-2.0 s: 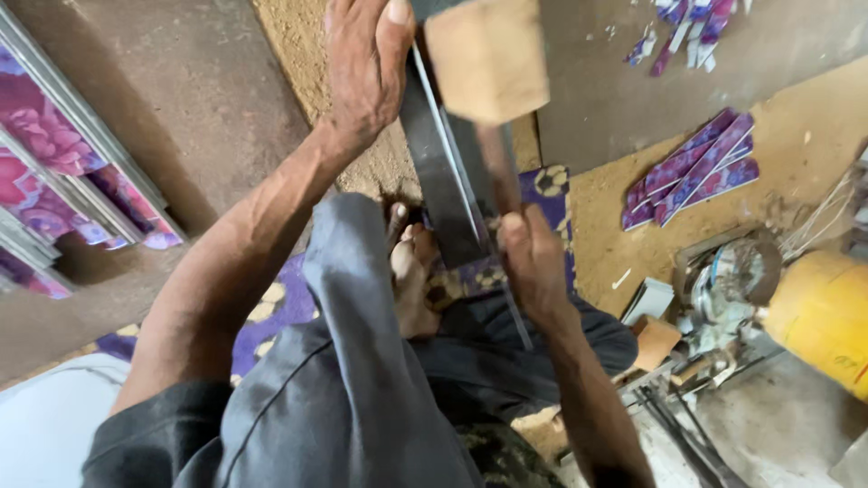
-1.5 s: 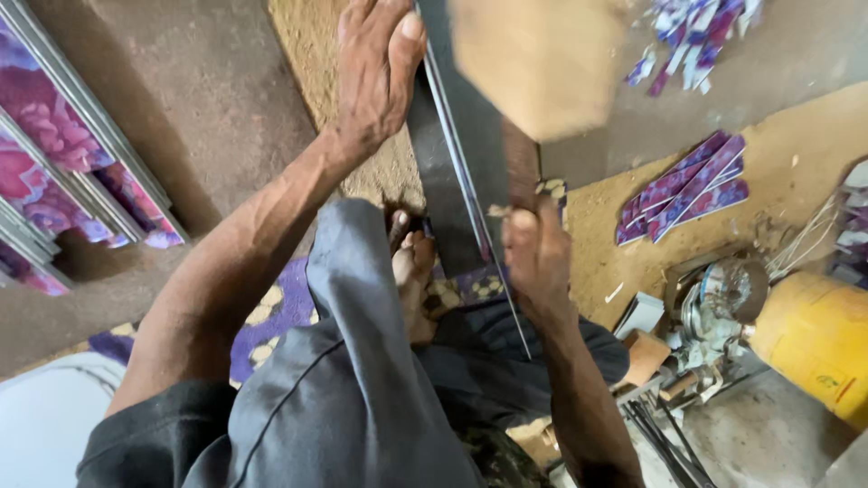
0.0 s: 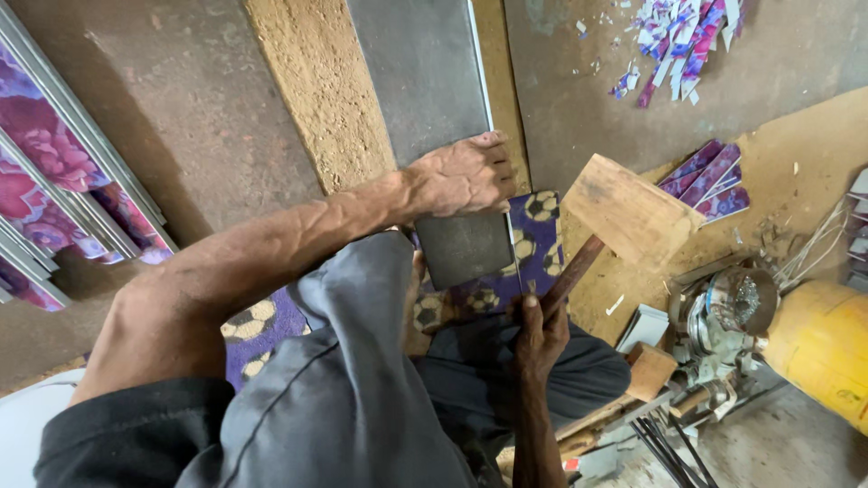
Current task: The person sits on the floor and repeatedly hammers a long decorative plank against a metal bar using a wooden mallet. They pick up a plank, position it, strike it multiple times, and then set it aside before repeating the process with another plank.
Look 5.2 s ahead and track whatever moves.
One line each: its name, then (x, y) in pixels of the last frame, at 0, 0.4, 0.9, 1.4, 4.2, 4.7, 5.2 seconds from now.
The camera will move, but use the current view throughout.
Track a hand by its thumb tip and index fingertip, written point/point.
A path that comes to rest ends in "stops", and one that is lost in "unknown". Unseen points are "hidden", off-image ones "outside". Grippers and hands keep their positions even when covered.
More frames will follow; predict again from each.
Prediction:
wooden mallet: (627, 217) (607, 121) (718, 52) (538, 71) (691, 301) (597, 145) (567, 109)
purple floral plank: (481, 95) (486, 100) (488, 95) (490, 118) hidden hidden hidden
thin metal rod: (484, 108) (489, 115) (491, 121) (492, 127) hidden hidden hidden
left hand: (500, 193)/(493, 179) (513, 216)/(498, 185) stops
right hand: (532, 297)/(527, 300) (573, 253)/(563, 258) (603, 192)/(587, 189) (565, 219)/(560, 212) (593, 362)/(573, 349) (574, 271)/(566, 273) (566, 243)/(563, 252)

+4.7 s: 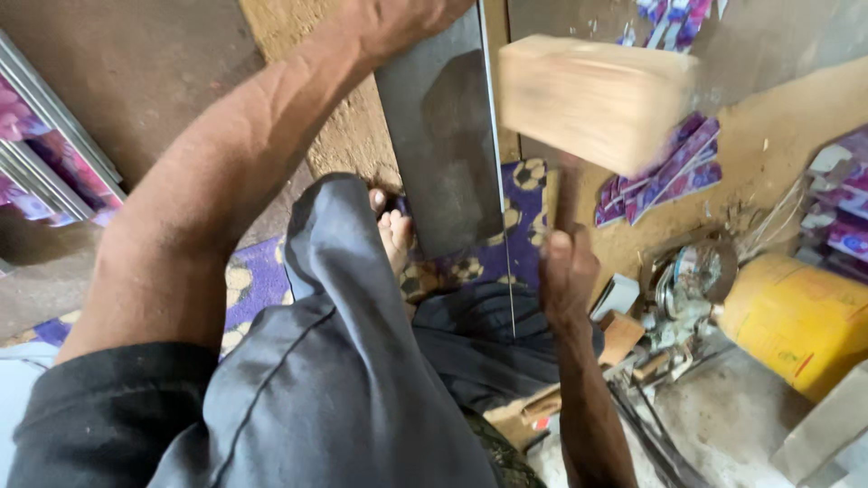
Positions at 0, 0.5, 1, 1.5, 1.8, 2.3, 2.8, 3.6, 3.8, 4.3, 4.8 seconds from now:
wooden mallet: (591, 108) (563, 68) (625, 79) (577, 13) (553, 1) (588, 86) (593, 30) (536, 78) (593, 112) (544, 93) (513, 104)
purple floral plank: hidden hidden (486, 58) (486, 72) (481, 57) (422, 63) (427, 78) (429, 89) (434, 100) (417, 68) (410, 46)
thin metal rod: hidden hidden (487, 80) (487, 93) (486, 86) (493, 132) stops
right hand: (561, 237)/(551, 239) (554, 209)/(549, 218) (513, 209)/(513, 192) (561, 172)/(557, 174) (555, 157)/(557, 154) (549, 209)/(533, 218) (576, 143)/(557, 146) (555, 199)/(545, 206) (571, 215)/(557, 217) (531, 208)/(517, 220) (495, 98)/(492, 89)

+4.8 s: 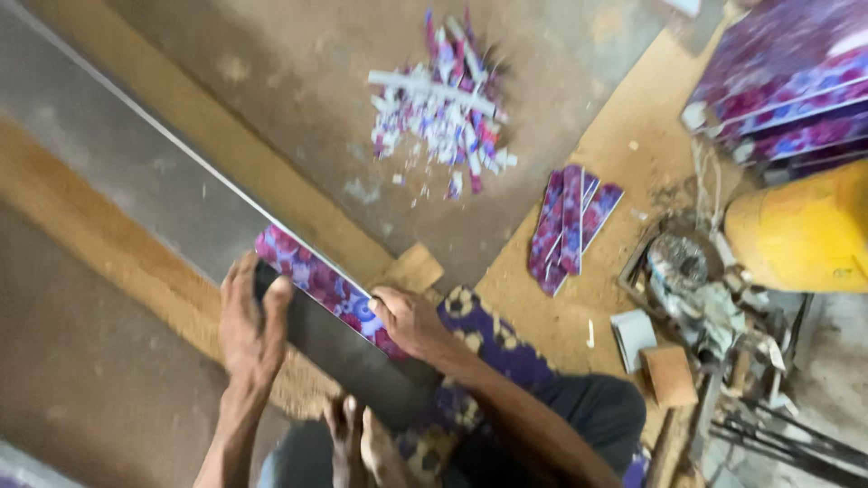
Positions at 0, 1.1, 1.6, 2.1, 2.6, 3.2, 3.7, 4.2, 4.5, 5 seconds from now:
purple floral plank: (330, 289) (559, 224) stops
purple floral plank: hidden hidden hidden hidden outside outside (249, 310) (265, 292) (271, 303) (271, 301)
thin metal rod: (224, 179) (238, 301) (232, 276) (344, 202) (317, 206) (328, 218) (341, 250) (305, 279) (317, 297) (312, 303)
left hand: (277, 282)/(249, 255) (100, 216)/(118, 205) unknown
right hand: (374, 298)/(375, 290) (617, 338)/(619, 329) (459, 439)/(457, 431) (469, 398)/(462, 399) (444, 369)/(437, 367) (443, 380)/(438, 375) (461, 408)/(456, 396) (429, 403)/(430, 392) (433, 398)/(438, 383) (452, 342)/(455, 331)

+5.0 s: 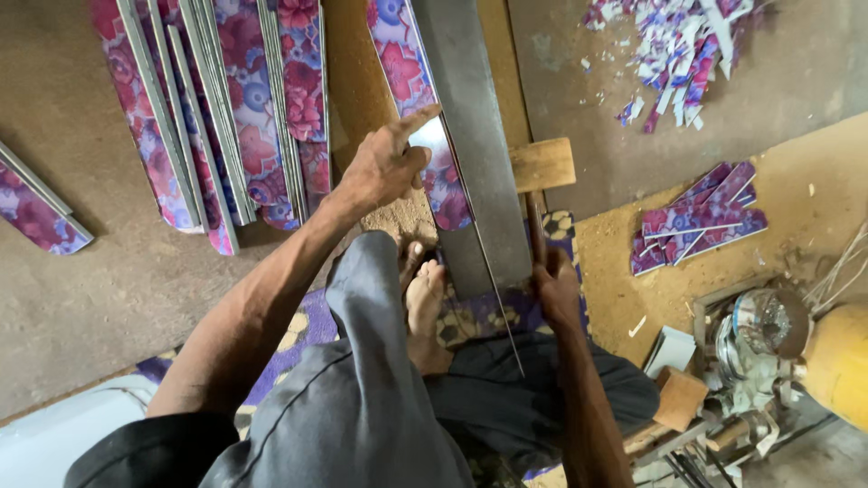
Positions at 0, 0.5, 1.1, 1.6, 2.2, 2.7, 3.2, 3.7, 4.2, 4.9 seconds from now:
wooden mallet: (540, 168) (528, 173) (532, 212) (506, 216) (531, 229) (532, 224) (582, 243) (562, 180) (493, 127) (518, 102)
purple floral plank: (422, 111) (423, 122) (425, 135) (430, 141) (431, 145) (430, 159) (439, 173) (444, 177) stops
thin metal rod: (450, 142) (454, 161) (457, 167) (453, 160) (460, 177) (456, 174) (463, 181) (468, 185) stops
right hand: (532, 267)/(539, 258) (541, 300)/(534, 310) (543, 330)/(527, 338) (526, 332)/(517, 345) (528, 336)/(523, 331) (536, 335)/(521, 346) (546, 335)/(530, 320) (539, 303)/(520, 308) (513, 263)/(502, 277) (516, 230)/(503, 241)

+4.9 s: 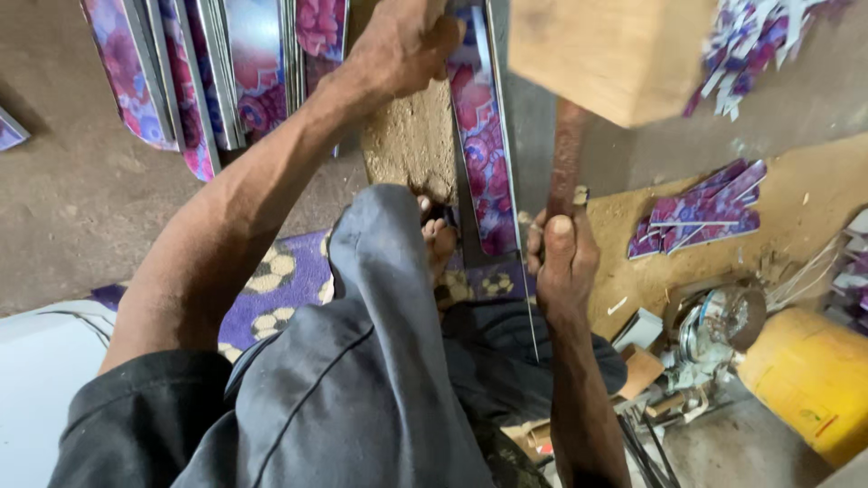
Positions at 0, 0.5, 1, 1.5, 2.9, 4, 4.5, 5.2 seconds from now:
wooden mallet: (604, 61) (546, 45) (702, 119) (627, 218) (659, 152) (546, 215) (578, 267) (618, 209)
purple floral plank: (477, 133) (479, 134) (478, 139) (483, 135) (486, 136) hidden hidden (499, 124)
thin metal rod: (506, 149) (507, 149) (503, 152) (508, 149) (511, 146) hidden hidden (509, 131)
left hand: (452, 16)/(460, 4) (452, 19)/outside (448, 26)/(448, 46) (458, 24)/(447, 43) (450, 39)/(455, 48) unknown
right hand: (562, 213)/(539, 219) (549, 217)/(539, 232) (598, 263)/(567, 259) (577, 331)/(547, 328) (575, 268)/(567, 265) (528, 326)/(516, 329) (553, 359)/(545, 334) (566, 301)/(554, 278)

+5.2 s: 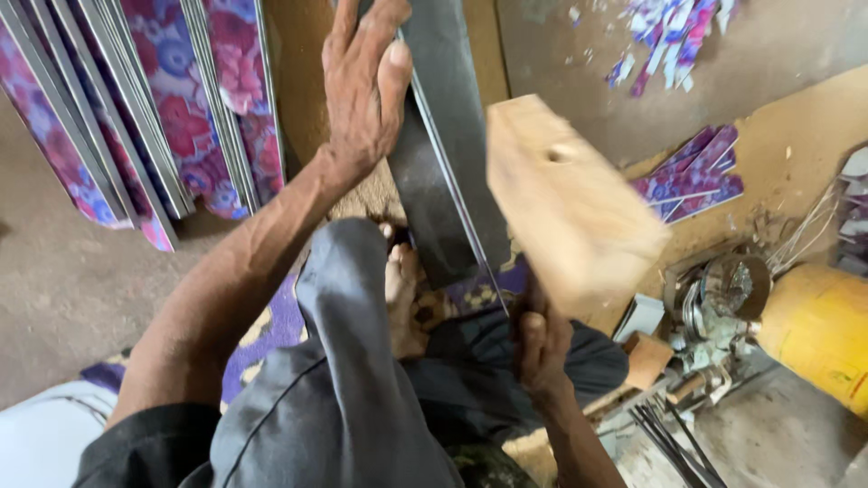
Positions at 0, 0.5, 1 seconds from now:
wooden mallet: (570, 203) (503, 73) (578, 170)
thin metal rod: (441, 149) (438, 120) (426, 68)
left hand: (397, 49)/(403, 4) (400, 48)/outside (399, 89)/(394, 20)
right hand: (534, 304)/(522, 281) (517, 230)/(510, 237) (525, 281)/(532, 276)

